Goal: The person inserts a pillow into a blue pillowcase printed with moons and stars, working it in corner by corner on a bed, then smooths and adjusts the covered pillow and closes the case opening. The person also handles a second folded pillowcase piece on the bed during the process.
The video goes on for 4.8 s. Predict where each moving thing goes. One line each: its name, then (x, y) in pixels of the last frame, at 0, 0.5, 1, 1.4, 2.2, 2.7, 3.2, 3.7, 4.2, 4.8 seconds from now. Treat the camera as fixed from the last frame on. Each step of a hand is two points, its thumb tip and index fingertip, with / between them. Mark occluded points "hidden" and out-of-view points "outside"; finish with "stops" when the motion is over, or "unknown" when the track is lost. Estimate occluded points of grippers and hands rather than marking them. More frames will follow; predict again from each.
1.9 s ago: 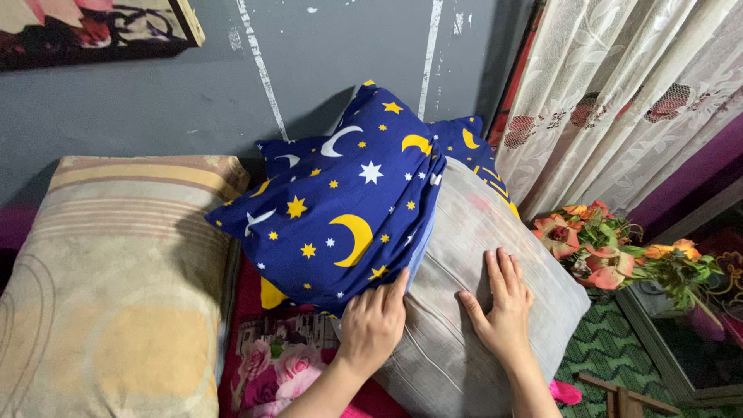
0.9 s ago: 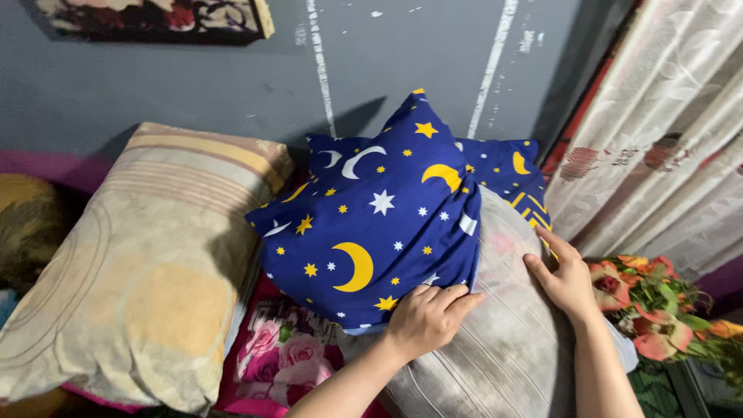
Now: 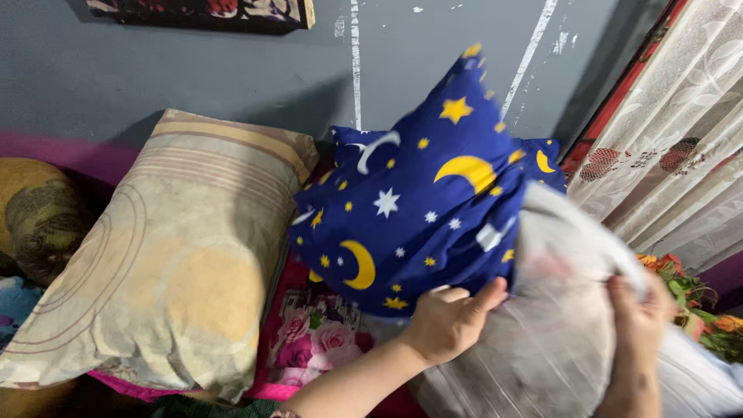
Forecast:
grey pillow insert: (551, 302) (541, 225) (485, 279) (459, 287) (428, 294) (412, 329) (423, 310) (427, 340) (389, 351) (505, 333)
blue moon-and-star pillowcase: (418, 203) (387, 66) (356, 159) (378, 149) (411, 139) (425, 186) (423, 172) (423, 200) (413, 219) (405, 225)
left hand: (493, 304)/(503, 279) (435, 240)/(415, 210) (347, 267)/(343, 248) (352, 240)/(312, 204) (375, 178)/(370, 159) (350, 178)/(351, 180) (394, 233)/(385, 228) (384, 254)/(385, 242) (372, 286)/(367, 268) (358, 324)/(356, 314)
right hand: (616, 280)/(619, 272) (509, 297)/(512, 299) (403, 370)/(397, 336) (455, 369)/(457, 330) (474, 201)/(487, 160) (449, 305)/(440, 299) (464, 275)/(462, 237) (500, 269)/(510, 263) (497, 308)/(496, 289) (493, 220)/(499, 215)

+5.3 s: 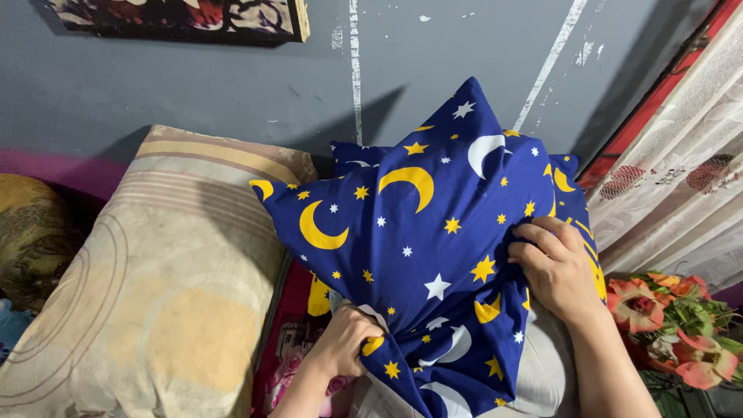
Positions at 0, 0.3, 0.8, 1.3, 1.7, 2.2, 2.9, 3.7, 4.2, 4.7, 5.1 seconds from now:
grey pillow insert: (540, 369) (551, 386) (531, 353) (534, 381) (530, 372) (524, 387) (525, 375) (536, 369) (536, 367) (537, 370) (533, 365)
blue moon-and-star pillowcase: (418, 244) (433, 248) (416, 249) (431, 263) (428, 257) (431, 261) (432, 252) (435, 251) (432, 259) (425, 272) (429, 251)
left hand: (377, 356)/(373, 349) (374, 336)/(371, 325) (361, 329)/(355, 323) (360, 333)/(360, 324) (363, 329)/(363, 326) (364, 332)/(363, 322) (343, 261)/(330, 252) (336, 269)/(333, 268) (331, 302)/(334, 299) (349, 309)/(341, 311) (366, 310)/(358, 295)
right hand: (517, 261)/(513, 250) (539, 310)/(535, 306) (546, 258)/(540, 245) (545, 306)/(540, 312) (526, 304)/(546, 269) (520, 309)/(523, 310) (528, 254)/(543, 228) (519, 248)/(527, 231) (510, 252)/(517, 234) (506, 289)/(525, 295) (514, 296)/(517, 271)

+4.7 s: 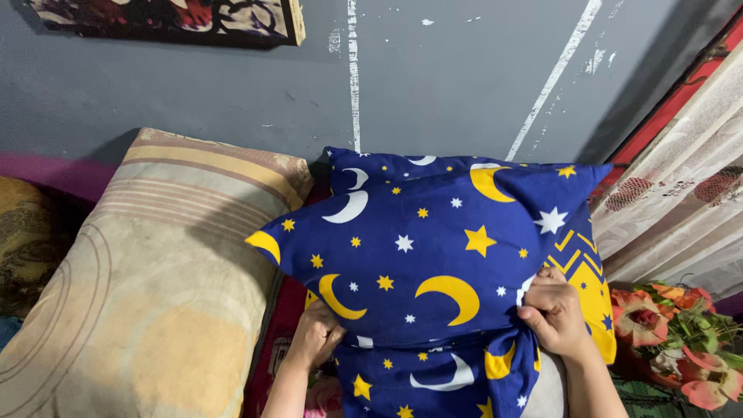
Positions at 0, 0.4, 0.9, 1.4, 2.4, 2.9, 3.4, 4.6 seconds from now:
grey pillow insert: (548, 392) (547, 393) (534, 393) (535, 393) (538, 402) outside outside (493, 280)
blue moon-and-star pillowcase: (430, 284) (435, 266) (428, 279) (431, 285) (436, 271) (435, 274) (439, 269) (499, 89)
left hand: (349, 322)/(340, 322) (367, 326)/(359, 309) (362, 324)/(353, 334) (362, 332)/(351, 337) (385, 377)/(369, 329) (393, 401)/(406, 399) outside/(464, 402) (406, 272)/(408, 253)
right hand: (516, 306)/(535, 311) (527, 319)/(529, 289) (494, 333)/(513, 318) (520, 326)/(527, 320) (550, 335)/(575, 291) (509, 362)/(523, 327) (570, 389)/(576, 354) outside/(418, 399)

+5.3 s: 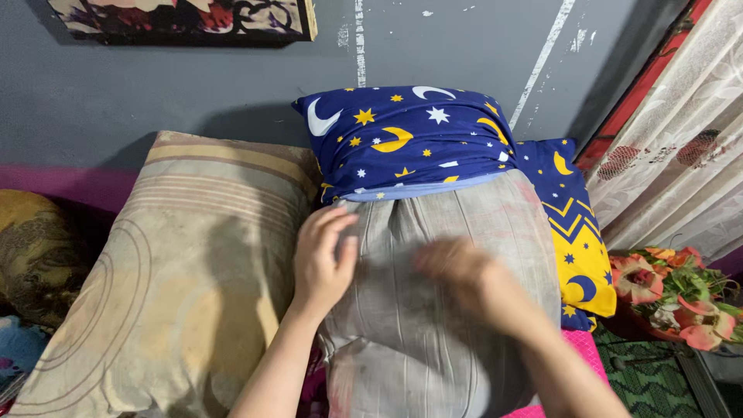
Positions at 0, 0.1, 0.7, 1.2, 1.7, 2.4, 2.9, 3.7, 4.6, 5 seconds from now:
grey pillow insert: (435, 284) (432, 280) (421, 301) (414, 318) (416, 327) (416, 336) (420, 342) (425, 325) (423, 297) (410, 323)
blue moon-and-star pillowcase: (412, 139) (408, 139) (417, 181) (418, 199) (419, 210) (422, 217) (428, 223) (415, 195) (421, 161) (411, 171)
left hand: (350, 237)/(347, 218) (377, 226)/(377, 202) (363, 241)/(356, 234) (368, 271)/(338, 274) (346, 295)/(334, 295) (306, 307)/(306, 292) (321, 302)/(302, 288) (316, 283)/(306, 273) (378, 229)/(385, 226) (475, 256)/(486, 249)
right hand: (448, 284)/(430, 274) (471, 219)/(462, 204) (459, 253)/(469, 242) (466, 284)/(488, 274) (491, 287)/(499, 280) (519, 286)/(521, 277) (511, 293)/(519, 291) (510, 286)/(514, 276) (503, 273)/(518, 248) (452, 283)/(464, 260)

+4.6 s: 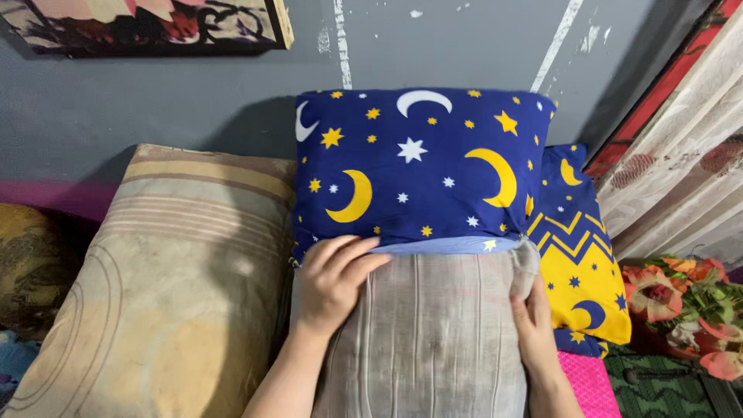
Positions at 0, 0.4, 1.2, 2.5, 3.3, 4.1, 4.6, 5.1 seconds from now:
grey pillow insert: (424, 325) (410, 355) (411, 365) (406, 382) (412, 376) (395, 321) (399, 245) (485, 298)
blue moon-and-star pillowcase: (418, 174) (407, 185) (404, 202) (418, 217) (418, 206) (444, 148) (365, 89) (432, 154)
left hand: (371, 256)/(378, 255) (479, 288)/(491, 281) (372, 324)/(344, 318) (333, 338)/(322, 330) (327, 380)/(291, 350) (292, 364)/(288, 330) (520, 343)/(490, 334) (610, 387)/(601, 357)
right hand: (512, 292)/(528, 262) (456, 301)/(469, 277) (493, 302)/(491, 301) (453, 375)/(487, 330) (490, 410)/(528, 364) (464, 367)/(467, 339) (432, 331)/(423, 325) (596, 356)/(576, 335)

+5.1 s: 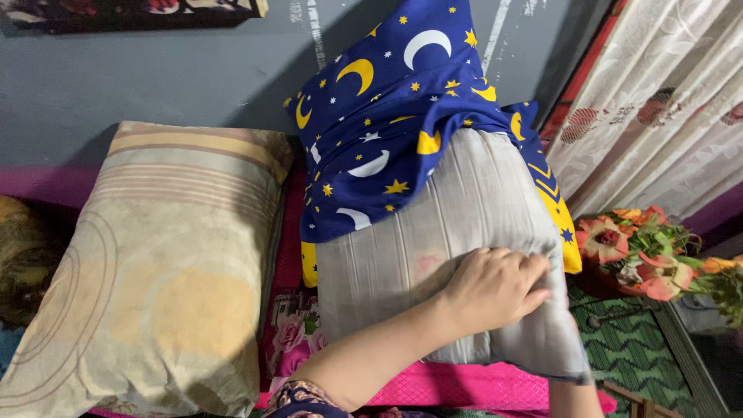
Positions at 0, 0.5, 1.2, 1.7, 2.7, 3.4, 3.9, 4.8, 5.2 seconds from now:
grey pillow insert: (447, 244) (453, 260) (426, 291) (422, 313) (427, 331) (487, 317) (469, 326) (456, 338) (536, 327)
blue moon-and-star pillowcase: (395, 116) (401, 97) (415, 141) (422, 164) (426, 177) (406, 177) (423, 174) (402, 171) (423, 170)
left hand: (540, 291)/(532, 267) (383, 192)/(367, 158) (392, 232)/(385, 219) (362, 260)/(367, 250) (359, 293)/(359, 271) (362, 338)/(362, 324) (413, 309)/(411, 284) (465, 285)/(449, 245) (488, 296)/(482, 280)
right hand: (546, 291)/(530, 276) (556, 256)/(557, 205) (473, 231)/(480, 218) (500, 253)/(507, 242) (499, 296)/(513, 271) (426, 308)/(440, 272) (532, 324)/(554, 292) (482, 294)/(481, 279) (539, 324)/(543, 309)

